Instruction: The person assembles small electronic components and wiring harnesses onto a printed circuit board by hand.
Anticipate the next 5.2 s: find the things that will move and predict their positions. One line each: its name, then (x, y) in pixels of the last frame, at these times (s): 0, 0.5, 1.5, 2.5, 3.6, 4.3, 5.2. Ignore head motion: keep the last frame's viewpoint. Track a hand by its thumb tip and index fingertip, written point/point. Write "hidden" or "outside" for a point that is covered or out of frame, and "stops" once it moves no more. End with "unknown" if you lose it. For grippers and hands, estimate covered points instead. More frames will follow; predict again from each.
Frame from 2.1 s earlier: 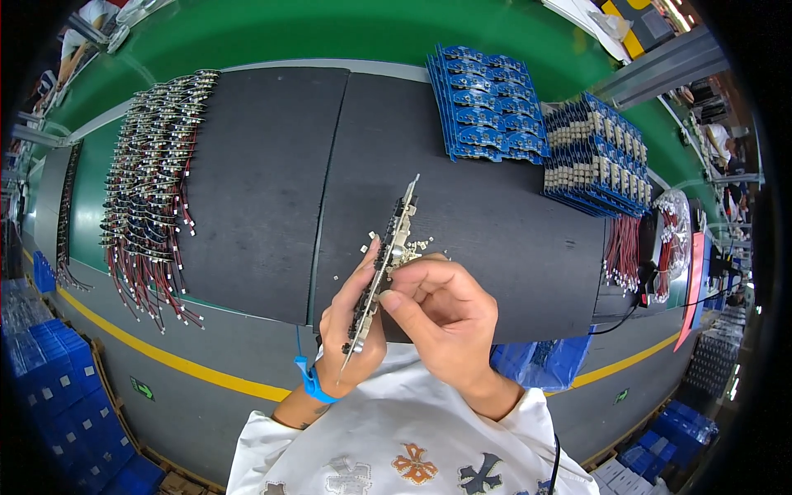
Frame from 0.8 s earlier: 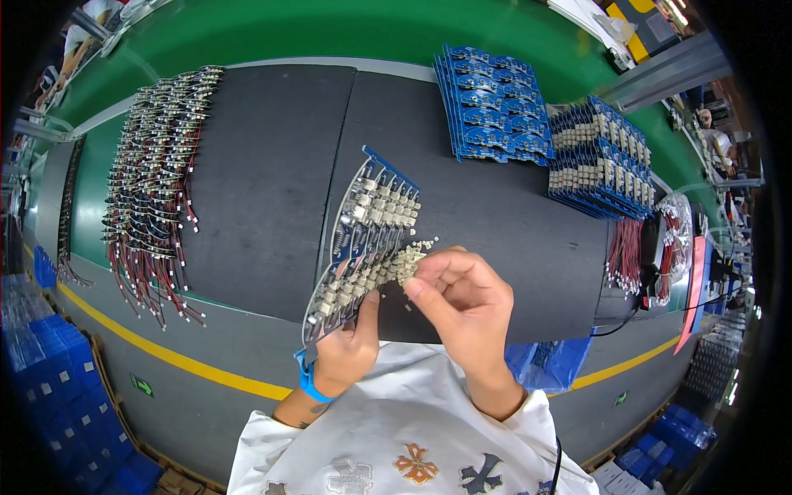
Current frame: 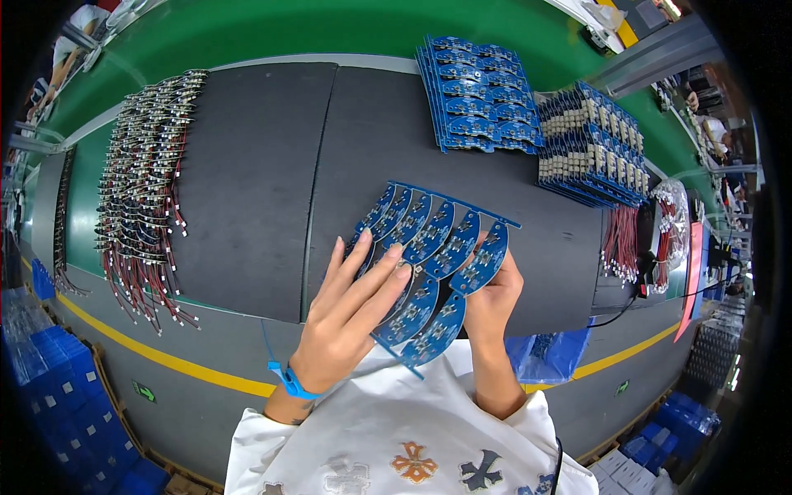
blue circuit board panel: (423, 266) (240, 219) (324, 288) (346, 300) (357, 301) (358, 295) (356, 290)
left hand: (382, 302)/(402, 268) (269, 286)/(217, 235) (347, 321)/(315, 284) (351, 317)/(337, 303) (358, 311)/(350, 292) (358, 307)/(354, 290) (356, 303)/(354, 281)
right hand: (458, 252)/(463, 240) (409, 322)/(427, 252) (406, 251)/(415, 229) (408, 249)/(420, 224) (393, 251)/(407, 222) (397, 250)/(407, 224) (403, 252)/(418, 224)

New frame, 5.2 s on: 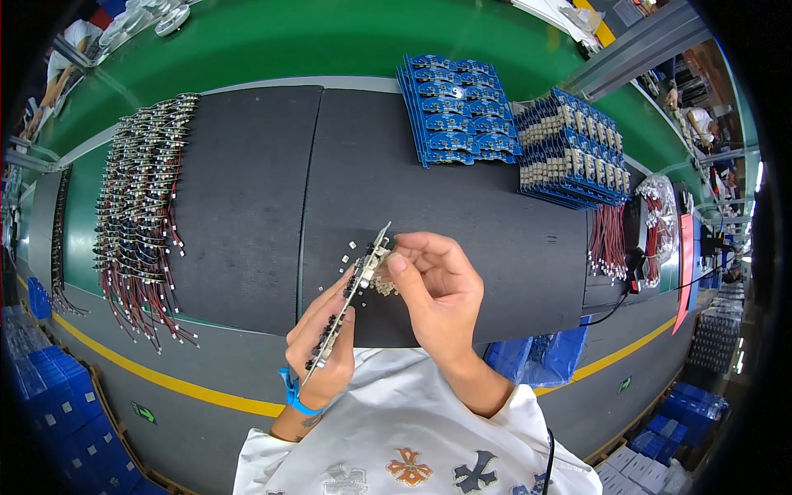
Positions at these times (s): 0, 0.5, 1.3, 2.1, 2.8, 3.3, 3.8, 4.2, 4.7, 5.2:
blue circuit board panel: (348, 302) (354, 301) (362, 297) (315, 270) (383, 243) (307, 234) (350, 262) (350, 274) (388, 311) (504, 260)
left hand: (349, 315)/(346, 294) (352, 317)/(350, 293) (349, 310)/(352, 292) (321, 299)/(306, 277) (357, 267)/(393, 241) (303, 277)/(270, 230) (341, 319)/(329, 266) (346, 337)/(333, 272) (351, 358)/(364, 300) (345, 336)/(355, 285)
right hand: (390, 264)/(403, 237) (391, 262)/(400, 233) (403, 270)/(407, 237) (396, 265)/(401, 247) (438, 275)/(442, 264) (438, 276)/(441, 268) (440, 276)/(444, 266) (441, 276)/(445, 264) (472, 290)/(453, 274) (570, 288)/(566, 290)

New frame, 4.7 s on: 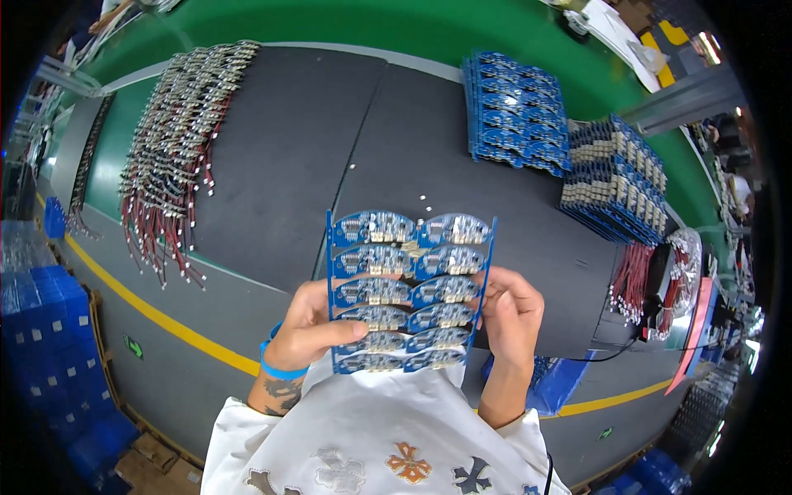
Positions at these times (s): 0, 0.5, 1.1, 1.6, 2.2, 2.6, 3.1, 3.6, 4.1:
blue circuit board panel: (410, 293) (543, 270) (643, 180) stops
left hand: (360, 332)/(387, 277) (360, 308)/(382, 259) (353, 259)/(359, 243) (357, 257)/(367, 247) (349, 254)/(358, 245) (366, 268)/(365, 238) (421, 250)/(397, 189) (356, 179)/(356, 165) (453, 266)/(432, 199)
right hand: (497, 293)/(481, 272) (590, 315)/(587, 316) (654, 236)/(649, 232) (656, 231)/(649, 229) (592, 229)/(578, 239) (518, 149)/(564, 137) (533, 137)/(576, 129) (550, 138)/(577, 135) (573, 147)/(581, 137)

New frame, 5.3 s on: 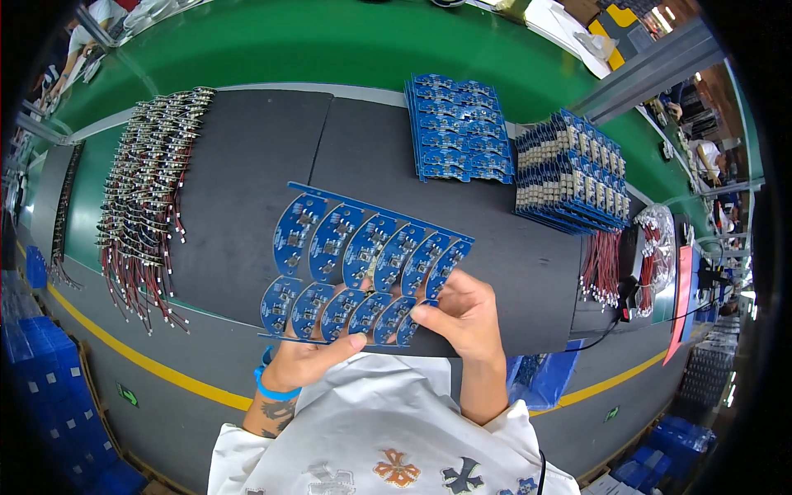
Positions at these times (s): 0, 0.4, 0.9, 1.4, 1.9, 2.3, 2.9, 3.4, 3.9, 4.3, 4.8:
blue circuit board panel: (363, 275) (354, 316) (334, 288) (329, 287) (314, 277) (343, 287) (366, 290) (368, 287) (329, 264) (360, 280) (325, 260)
left hand: (359, 343)/(351, 276) (305, 345)/(339, 291) (355, 344)/(350, 293) (346, 330)/(331, 300) (341, 323)/(320, 287) (349, 317)/(346, 300) (353, 315)/(353, 288) (344, 308)/(308, 262) (351, 322)/(321, 270) (344, 317)/(344, 288) (337, 311)/(307, 265)
right hand: (417, 306)/(418, 271) (418, 343)/(412, 339) (400, 317)/(407, 312) (380, 299)/(387, 306) (377, 305)/(385, 297) (366, 298)/(366, 296) (373, 298)/(374, 296) (374, 296)/(376, 293) (374, 304)/(381, 298) (360, 299)/(360, 298) (383, 285)/(387, 278)

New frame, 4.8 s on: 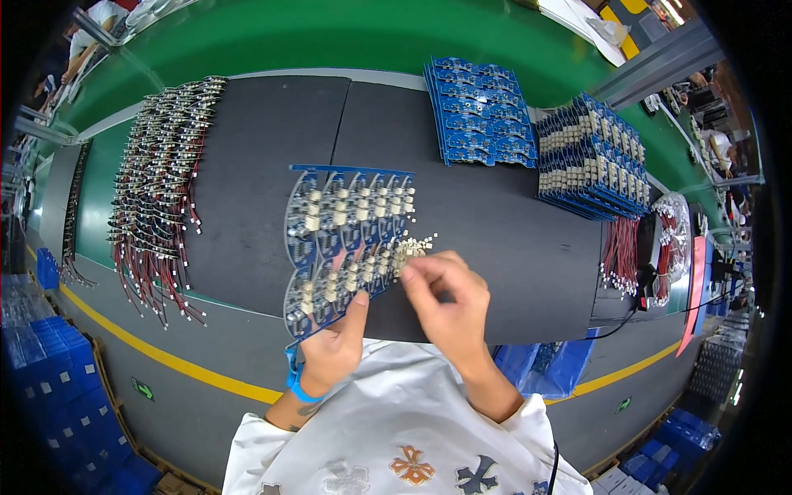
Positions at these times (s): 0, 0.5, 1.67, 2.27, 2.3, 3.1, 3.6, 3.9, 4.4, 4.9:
blue circuit board panel: (349, 247) (367, 248) (351, 241) (348, 271) (346, 271) (336, 263) (344, 282) (314, 272) (354, 298) (325, 281)
left hand: (361, 300)/(330, 253) (361, 296)/(353, 268) (349, 288)/(336, 261) (354, 315)/(329, 282) (346, 316)/(325, 290) (350, 309)/(304, 266) (348, 298)/(323, 282) (330, 289)/(316, 282) (354, 298)/(345, 287) (332, 285)/(318, 276)
right hand: (408, 273)/(413, 265) (382, 295)/(382, 292) (409, 272)/(411, 264) (343, 345)/(345, 340) (341, 348)/(342, 344) (407, 250)/(403, 253) (402, 260)/(403, 270) (410, 258)/(410, 264) (395, 255)/(390, 257) (407, 249)/(406, 247)

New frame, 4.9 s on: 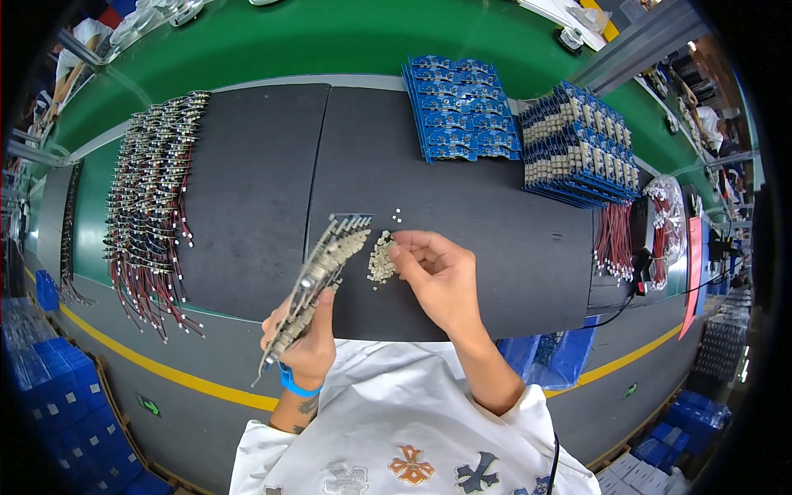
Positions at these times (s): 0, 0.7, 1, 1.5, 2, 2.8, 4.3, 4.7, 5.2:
blue circuit board panel: (314, 285) (306, 272) (342, 296) (322, 280) (287, 262) (358, 297) (351, 260) (362, 263) (360, 261)
left hand: (321, 289)/(307, 281) (315, 286)/(300, 279) (340, 300)/(336, 293) (326, 292)/(317, 283) (311, 285)/(296, 276) (347, 301)/(336, 281) (368, 324)/(334, 269) (362, 311)/(343, 274) (365, 306)/(350, 277)
right hand: (394, 249)/(394, 247) (393, 254)/(393, 250) (377, 262)/(370, 259) (389, 257)/(388, 248) (392, 271)/(385, 270) (406, 280)/(395, 278) (405, 286)/(412, 274) (399, 280)/(402, 266) (397, 265)/(402, 252)

